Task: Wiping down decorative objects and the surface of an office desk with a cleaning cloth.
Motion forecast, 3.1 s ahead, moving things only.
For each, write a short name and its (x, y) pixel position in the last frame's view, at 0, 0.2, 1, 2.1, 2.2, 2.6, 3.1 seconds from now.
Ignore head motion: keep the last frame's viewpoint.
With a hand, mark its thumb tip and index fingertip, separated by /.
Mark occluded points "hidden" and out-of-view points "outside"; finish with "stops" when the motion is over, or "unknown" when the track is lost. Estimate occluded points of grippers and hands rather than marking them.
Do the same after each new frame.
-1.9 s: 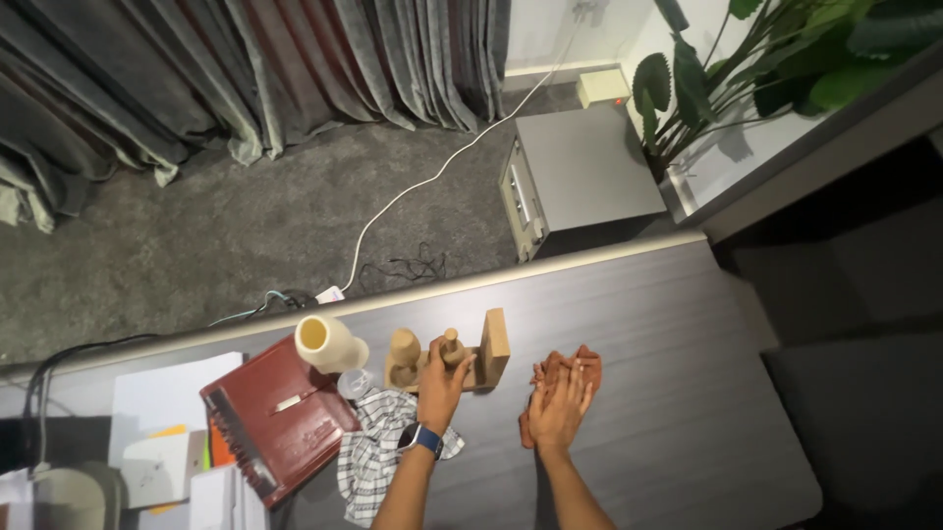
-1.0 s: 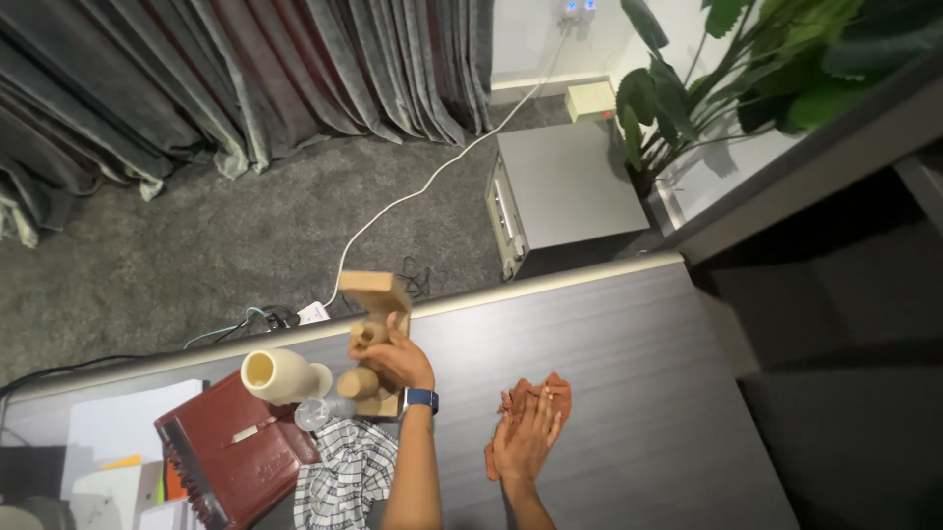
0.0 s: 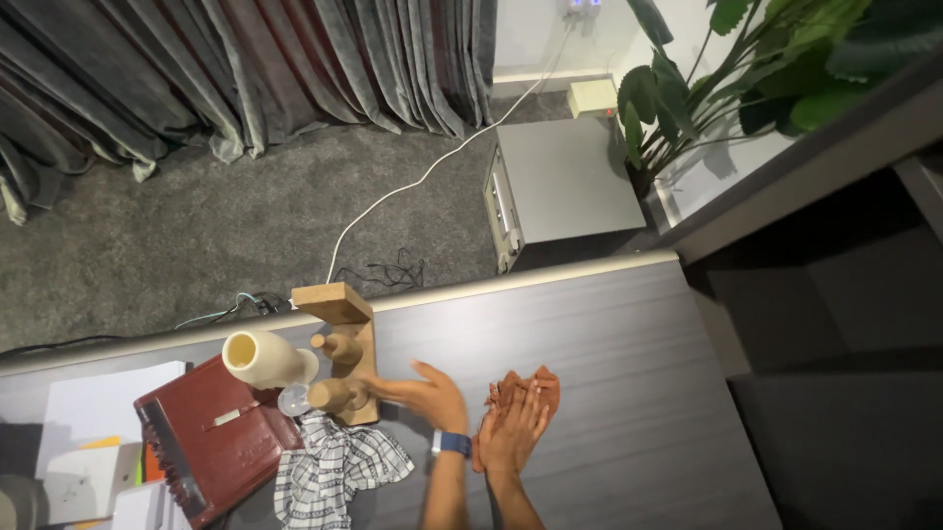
orange cleaning cloth: (517, 412) (517, 411) (442, 292) (537, 347) (492, 388) (530, 378) (636, 312)
left hand: (411, 358)/(358, 381) (452, 344)/(437, 324) (457, 346)/(432, 317) (455, 345)/(432, 318) (453, 347)/(430, 319) (452, 351)/(429, 324) (445, 346)/(428, 319)
right hand: (494, 405)/(523, 381) (490, 404)/(514, 376) (419, 311)/(420, 292) (520, 342)/(533, 319) (471, 398)/(480, 378) (513, 383)/(516, 356) (620, 299)/(653, 287)

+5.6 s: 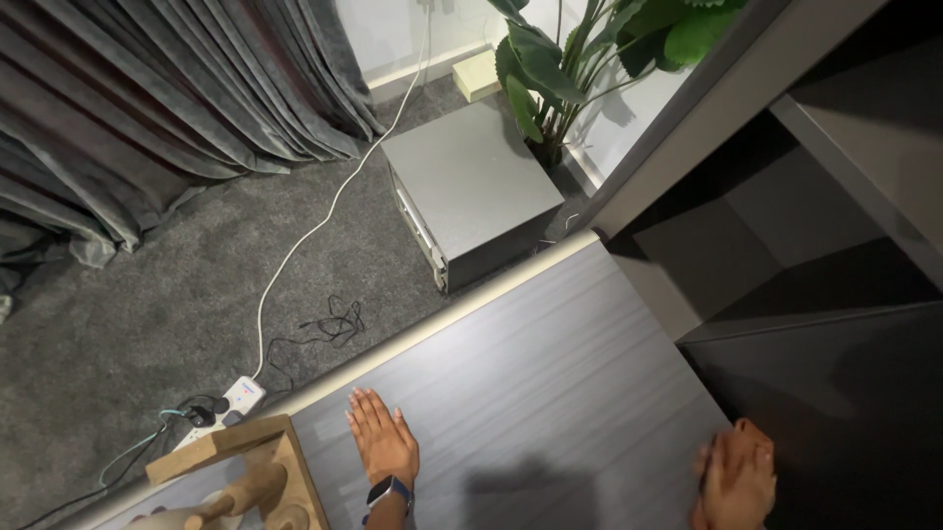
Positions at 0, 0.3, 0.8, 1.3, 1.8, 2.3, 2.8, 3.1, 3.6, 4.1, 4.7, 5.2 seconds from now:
orange cleaning cloth: hidden (635, 351) (406, 330) (436, 316) (552, 254) (351, 373) (511, 277) (554, 249) (487, 302) (339, 474) (580, 364) (597, 362)
left hand: (395, 410)/(366, 387) (397, 405)/(367, 383) (402, 403)/(364, 387) (401, 402)/(361, 387) (400, 404)/(363, 386) (400, 413)/(361, 395) (397, 415)/(358, 395) (395, 413)/(356, 395) (388, 410)/(347, 393) (335, 404)/(301, 379) (373, 390)/(330, 379) (380, 391)/(334, 383)

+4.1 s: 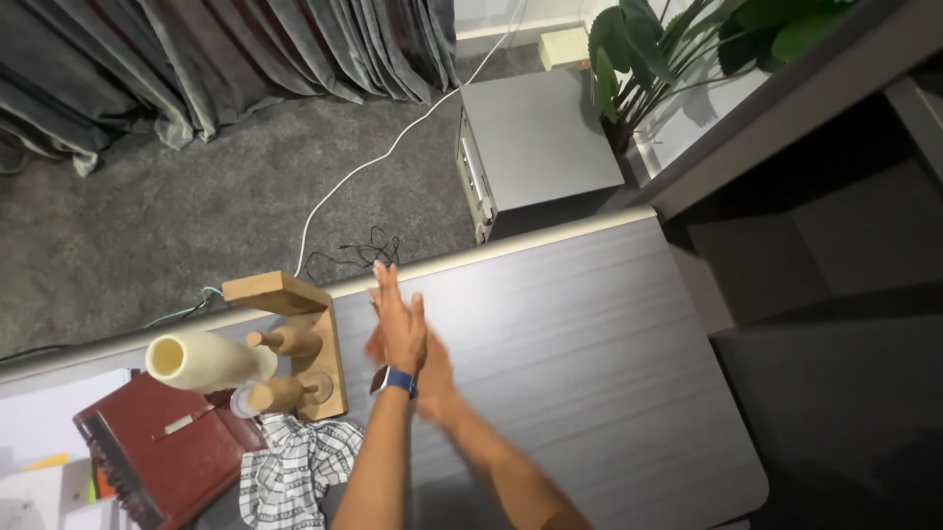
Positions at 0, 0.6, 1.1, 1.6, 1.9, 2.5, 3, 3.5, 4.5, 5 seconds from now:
orange cleaning cloth: (405, 356) (641, 321) (657, 325) (672, 329) (679, 331) (519, 263) (659, 286) (606, 259) (519, 329) (519, 329)
black and white checkered cloth: (295, 468) (295, 468) (295, 468) (295, 468) (295, 468) (295, 468) (295, 468) (295, 468) (295, 468) (377, 441)
left hand: (416, 295)/(387, 268) (435, 304)/(395, 287) (441, 307)/(399, 291) (444, 311)/(403, 295) (445, 312)/(402, 295) (447, 319)/(407, 299) (448, 314)/(407, 296) (469, 347)/(409, 296) (466, 373)/(409, 300) (467, 371)/(411, 300)
right hand: (385, 357)/(392, 328) (621, 320)/(639, 286) unknown

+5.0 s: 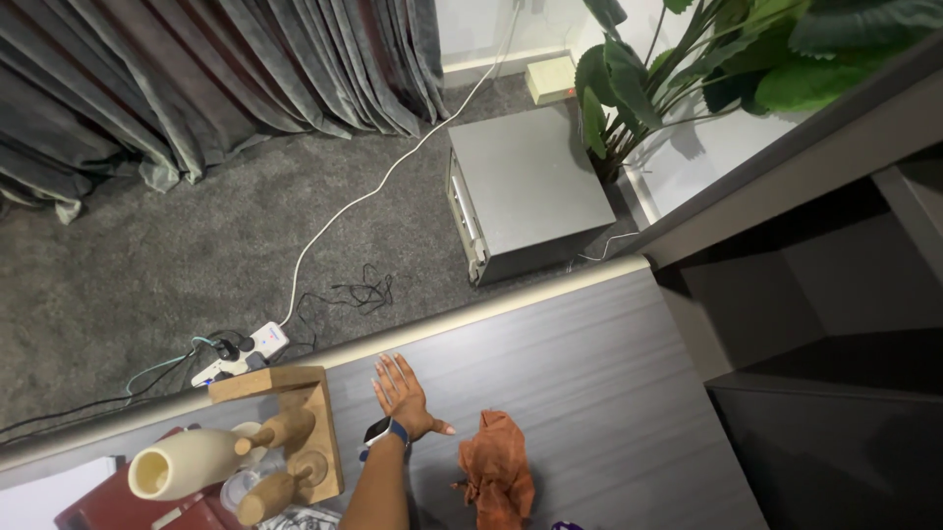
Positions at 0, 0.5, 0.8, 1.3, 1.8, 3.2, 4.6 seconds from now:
black and white checkered cloth: (360, 529) (438, 508) (526, 462) (654, 328) (645, 317) (646, 308) (628, 307)

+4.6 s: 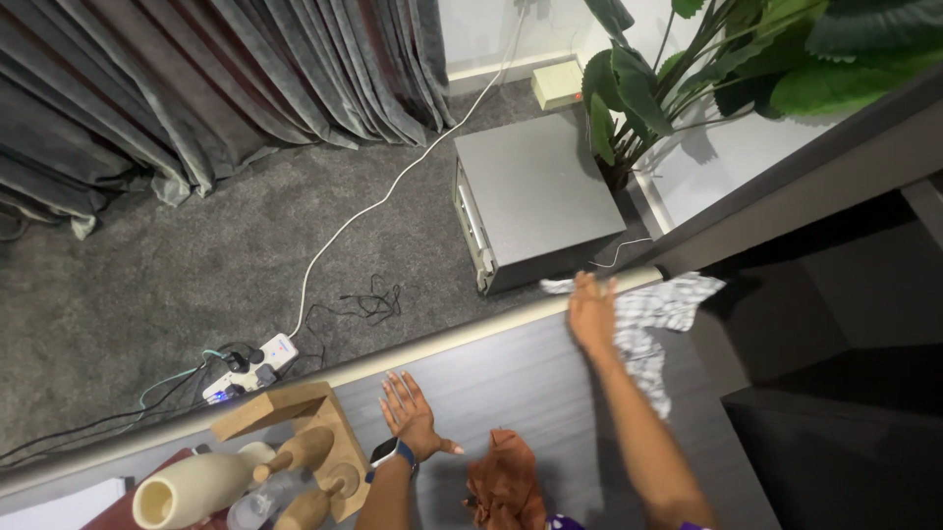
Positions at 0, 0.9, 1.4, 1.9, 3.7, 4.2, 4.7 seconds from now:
wooden bookend with bottle and goblet: (305, 452) (305, 452) (305, 452) (305, 452) (762, 333) (771, 321) (795, 328)
black and white checkered cloth: (645, 321) (667, 317) (576, 476) (551, 474) stops
left hand: (464, 453)/(400, 375) (466, 447)/(402, 370) (468, 448)/(402, 372) (436, 426)/(398, 378) (407, 396)/(389, 374) unknown
right hand: (576, 296)/(577, 275) (601, 330)/(607, 304) (520, 504)/(531, 479) (284, 443)/(244, 387) (819, 354)/(822, 366) (800, 336)/(825, 353) (646, 350)/(692, 332)

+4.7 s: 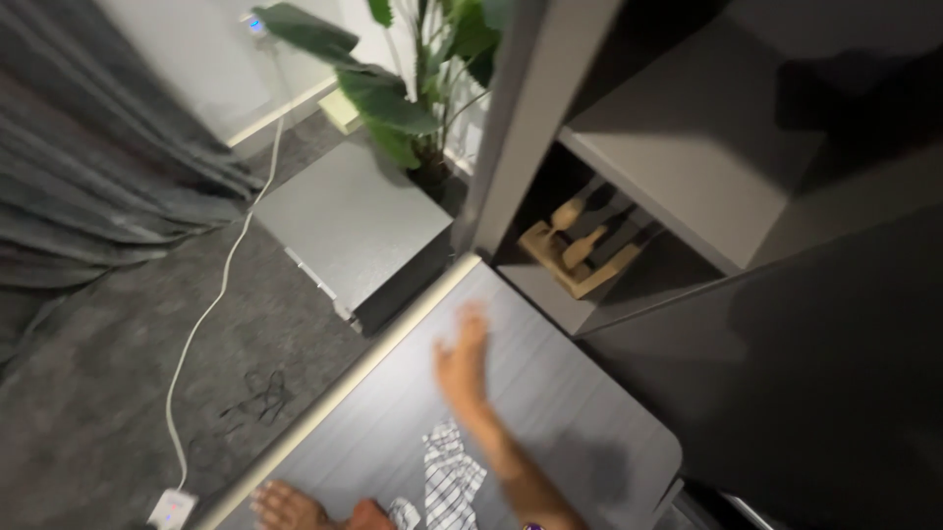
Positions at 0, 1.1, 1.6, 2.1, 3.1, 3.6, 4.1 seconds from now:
right hand: (437, 340)/(464, 308) (397, 403)/(406, 372) (405, 396)/(413, 366) (410, 395)/(416, 365) (405, 409)/(411, 372) (400, 446)/(410, 403) unknown

